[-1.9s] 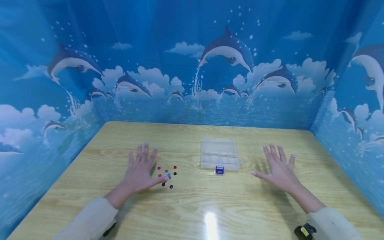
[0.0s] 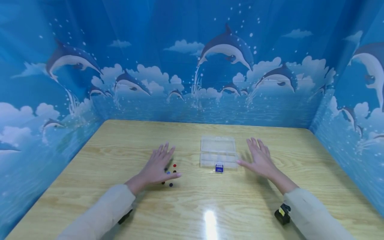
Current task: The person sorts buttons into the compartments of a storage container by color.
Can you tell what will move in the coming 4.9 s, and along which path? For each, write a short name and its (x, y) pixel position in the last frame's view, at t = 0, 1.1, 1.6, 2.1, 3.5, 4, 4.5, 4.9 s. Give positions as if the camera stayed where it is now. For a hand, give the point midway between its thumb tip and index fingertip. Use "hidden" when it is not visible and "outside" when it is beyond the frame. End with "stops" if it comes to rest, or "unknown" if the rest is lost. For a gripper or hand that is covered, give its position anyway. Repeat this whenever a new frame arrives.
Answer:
left hand: (177, 161) (164, 159) (172, 156) (181, 153) unknown
right hand: (243, 149) (231, 145) (230, 146) (230, 147) (229, 149) (228, 150) (227, 152) (227, 153)

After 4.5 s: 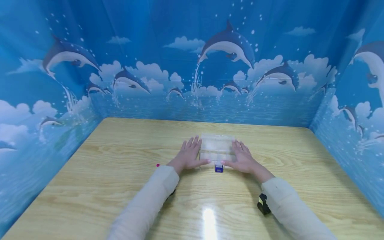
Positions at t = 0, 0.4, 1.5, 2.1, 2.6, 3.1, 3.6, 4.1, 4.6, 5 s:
clear plastic compartment box with blue latch: (218, 152) (218, 152) (217, 153) (216, 156) (215, 157) (215, 159) (214, 161) (213, 163) (213, 165) (212, 166)
right hand: (227, 151) (227, 152) (227, 154) (226, 157) (225, 159) unknown

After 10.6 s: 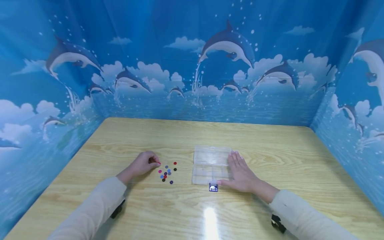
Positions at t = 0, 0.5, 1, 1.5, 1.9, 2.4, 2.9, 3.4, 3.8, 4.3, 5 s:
pink button: (160, 163) (163, 161) (169, 162) (173, 162) (177, 162) (181, 163) (188, 162) (193, 164) (196, 165) (200, 166) (198, 172)
left hand: (158, 165) (161, 162) (167, 163) (170, 164) (175, 163) (179, 163) (186, 163) (192, 165) (196, 166) (198, 167) (194, 165)

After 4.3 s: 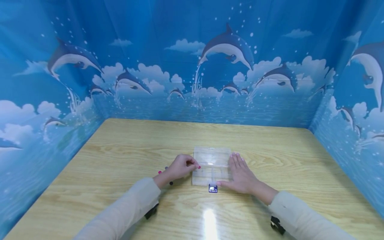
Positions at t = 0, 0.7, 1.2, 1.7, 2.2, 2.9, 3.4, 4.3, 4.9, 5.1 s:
left hand: (197, 167) (194, 165) (191, 166) (185, 168) (180, 173) (175, 179) (173, 182) (171, 184) (173, 180) (173, 179)

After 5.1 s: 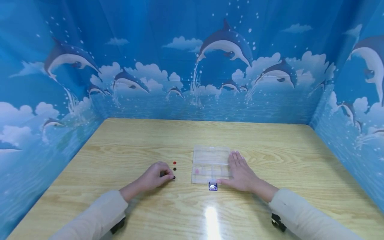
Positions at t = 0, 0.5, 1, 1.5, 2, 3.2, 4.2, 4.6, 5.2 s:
dark purple button: (174, 177) (176, 173) (179, 171) (182, 170) (186, 168) (200, 164) (207, 166) (208, 167) (207, 172)
left hand: (172, 178) (173, 175) (176, 173) (179, 171) (184, 169) (198, 164) (205, 166) (206, 166) (204, 164)

